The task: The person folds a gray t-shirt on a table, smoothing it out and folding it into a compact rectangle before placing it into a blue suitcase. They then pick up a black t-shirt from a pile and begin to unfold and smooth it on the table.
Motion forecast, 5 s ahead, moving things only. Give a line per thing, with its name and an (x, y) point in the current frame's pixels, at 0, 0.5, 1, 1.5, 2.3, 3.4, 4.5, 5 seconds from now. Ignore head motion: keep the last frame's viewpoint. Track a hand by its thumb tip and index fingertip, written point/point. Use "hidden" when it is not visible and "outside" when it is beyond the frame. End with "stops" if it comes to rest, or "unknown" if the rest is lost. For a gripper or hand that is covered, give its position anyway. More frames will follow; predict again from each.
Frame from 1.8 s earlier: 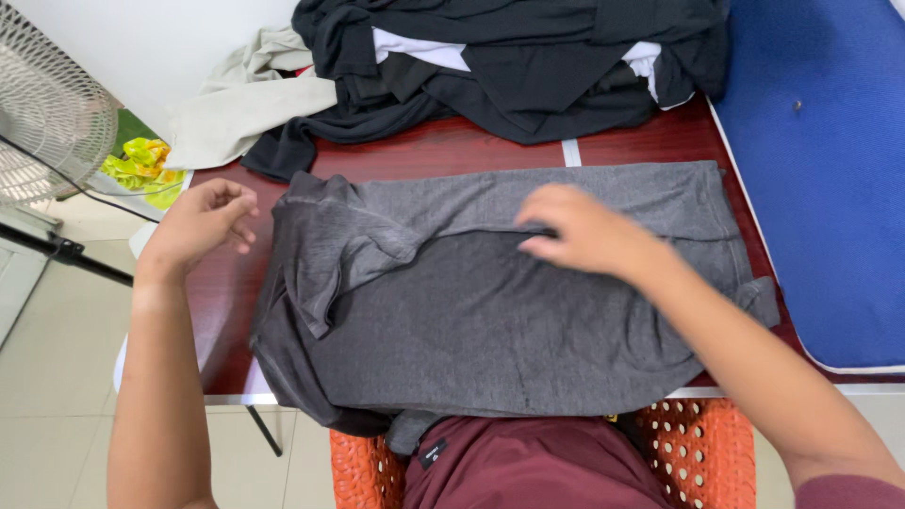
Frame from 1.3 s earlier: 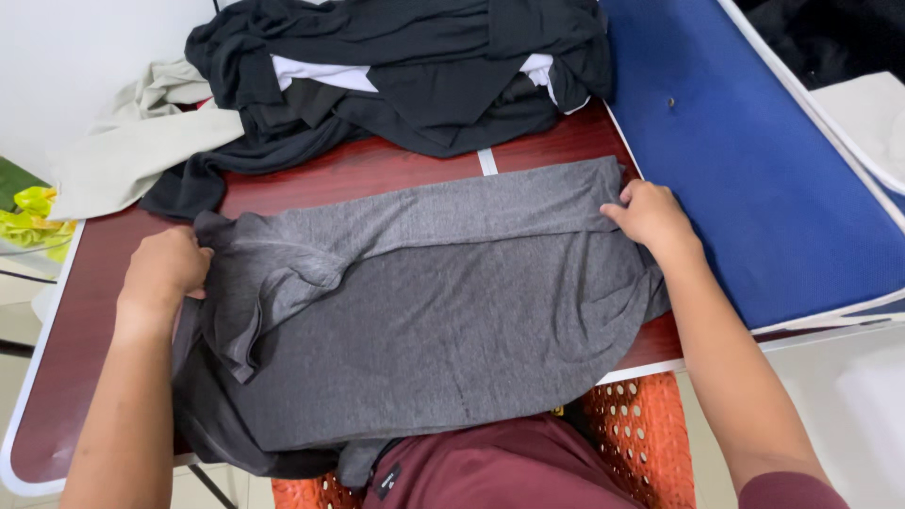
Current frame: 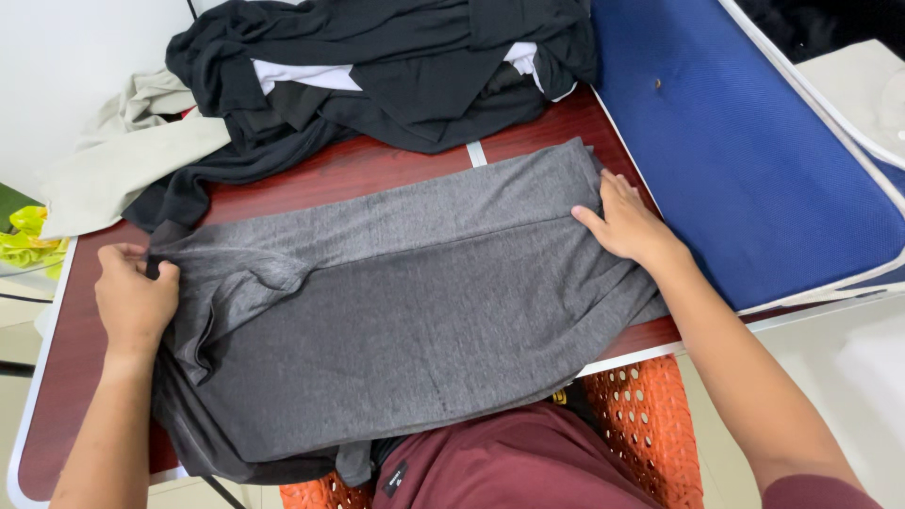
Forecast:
gray t-shirt: (403, 311) (404, 314) (402, 319) (407, 314) (421, 302) (423, 302) (426, 309) (421, 310)
left hand: (165, 263)/(135, 257) (178, 261)/(145, 251) (460, 267)/(461, 237) (538, 194)/(544, 158) (479, 116)/(503, 93) (514, 81)/(516, 64) (585, 144)/(606, 124) (326, 229)/(307, 237)
right hand: (576, 210)/(604, 174) (592, 183)/(591, 187) (581, 159)/(567, 151) (573, 158)/(580, 157) (557, 172)/(556, 161) (576, 167)/(568, 158) (623, 118)/(578, 153) (568, 163)/(562, 175)

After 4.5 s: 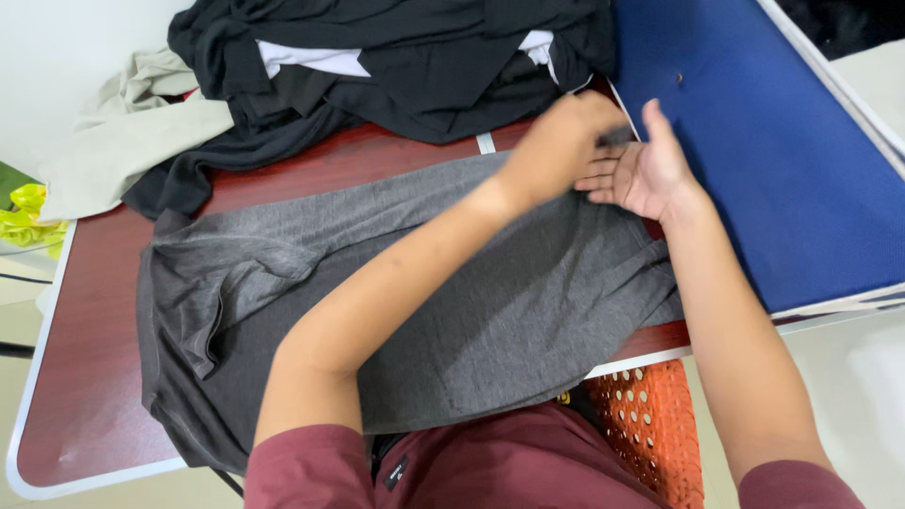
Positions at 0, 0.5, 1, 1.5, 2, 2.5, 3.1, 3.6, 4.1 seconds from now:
left hand: (601, 140)/(625, 119) (331, 219)/(312, 227) (204, 240)/(165, 240) (160, 206)/(157, 230) (163, 204)/(172, 198) (165, 222)/(149, 207) (174, 251)/(160, 216) (175, 234)/(181, 225) (152, 245)/(177, 229)
right hand: (642, 113)/(592, 148) (581, 158)/(575, 171) (599, 141)/(587, 153) (600, 143)/(591, 157) (602, 138)/(591, 146) (600, 147)/(590, 148) (602, 160)/(599, 158) (593, 147)/(590, 159) (602, 144)/(593, 152)

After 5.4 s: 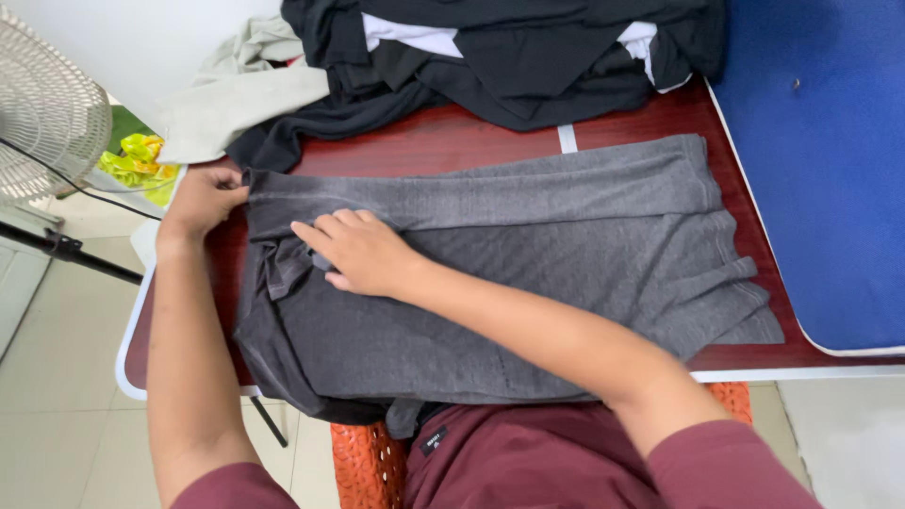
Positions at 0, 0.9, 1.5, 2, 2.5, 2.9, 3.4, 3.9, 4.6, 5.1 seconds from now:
gray t-shirt: (488, 271) (489, 272) (489, 275) (480, 274) (475, 280) (473, 281) (474, 286) (474, 283) (486, 285) (477, 286)
left hand: (250, 191)/(244, 195) (237, 180)/(239, 178) (239, 194)/(244, 186) (231, 188)/(235, 183) (229, 192)/(232, 187) (229, 191)/(233, 186) (230, 192)/(235, 187) (229, 187)/(236, 180) (396, 209)/(352, 175) (312, 205)/(256, 186)
right hand: (329, 272)/(297, 228) (361, 337)/(342, 315) (361, 360)/(351, 333) (543, 223)/(542, 214) (613, 218)/(606, 203) (670, 223)/(662, 204) (682, 229)/(683, 199) (699, 234)/(695, 212) (547, 198)/(560, 160) (656, 171)/(685, 144)

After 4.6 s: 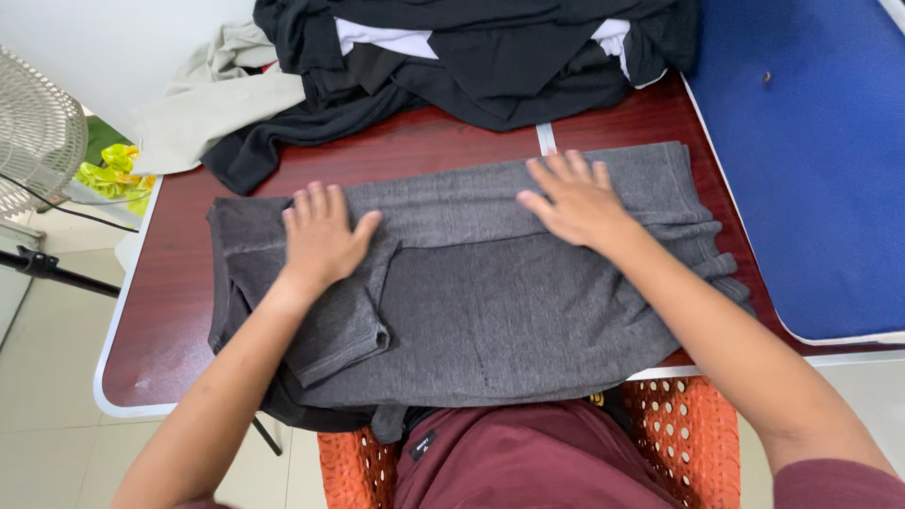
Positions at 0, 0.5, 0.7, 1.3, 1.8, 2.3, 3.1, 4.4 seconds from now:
left hand: (374, 214)/(328, 181) (289, 213)/(230, 197) (328, 221)/(274, 191) (407, 247)/(412, 245) (427, 233)/(431, 230) (410, 310)/(391, 298) (287, 329)/(291, 309) (292, 320)/(304, 297)
right hand: (522, 197)/(534, 159) (629, 166)/(656, 138) (672, 138)/(679, 116) (681, 193)/(688, 186) (696, 212)/(694, 199) (589, 225)/(592, 177) (314, 348)/(309, 342) (362, 270)/(351, 268)

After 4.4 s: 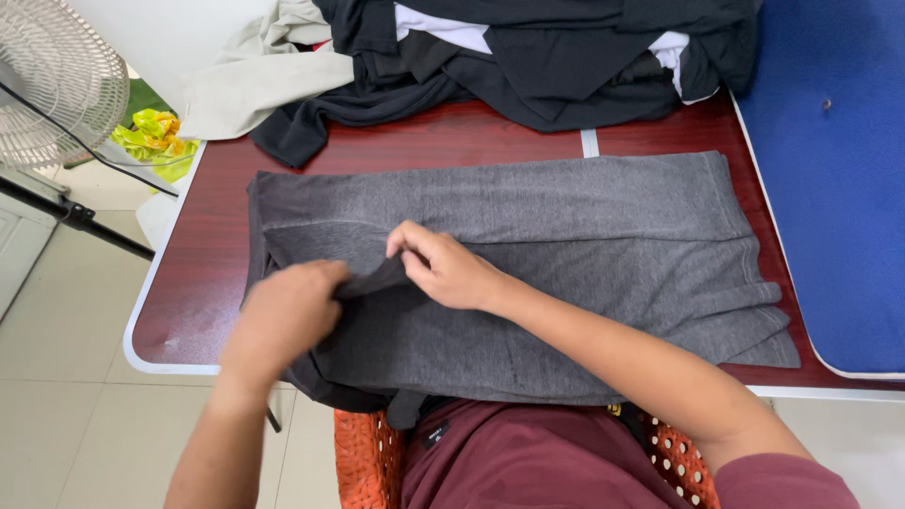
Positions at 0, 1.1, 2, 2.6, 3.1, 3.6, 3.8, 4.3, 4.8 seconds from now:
gray t-shirt: (516, 276) (505, 284) (512, 282) (508, 276) (504, 283) (495, 287) (506, 276) (510, 246) (524, 256)
left hand: (329, 299)/(343, 277) (312, 216)/(267, 184) (315, 199)/(303, 186) (350, 213)/(352, 180) (359, 228)/(345, 183) (359, 234)/(331, 192) (376, 226)/(350, 183) (397, 182)/(370, 132) (477, 405)/(484, 367)
right hand: (403, 256)/(393, 253) (396, 233)/(418, 183) (398, 217)/(405, 203) (353, 253)/(357, 206) (490, 260)/(504, 207) (640, 236)/(669, 193) (623, 241)/(654, 193) (628, 224)/(657, 170) (583, 357)/(578, 349)

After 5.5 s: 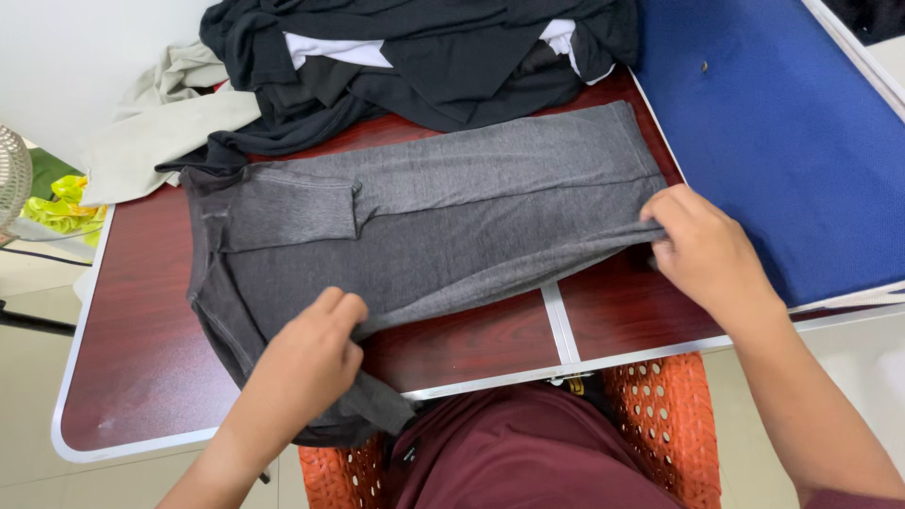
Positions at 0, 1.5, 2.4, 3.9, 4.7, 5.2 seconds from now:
gray t-shirt: (424, 240) (421, 237) (423, 234) (421, 236) (425, 235) (442, 241)
left hand: (344, 340)/(354, 320) (229, 321)/(246, 309) (185, 319)/(204, 298) (186, 353)/(168, 352) (236, 307)/(218, 310) (229, 300)/(228, 301)
right hand: (664, 237)/(651, 215) (715, 188)/(712, 209) (690, 186)/(689, 182) (652, 201)/(662, 171) (659, 243)/(668, 198) (500, 228)/(499, 189)

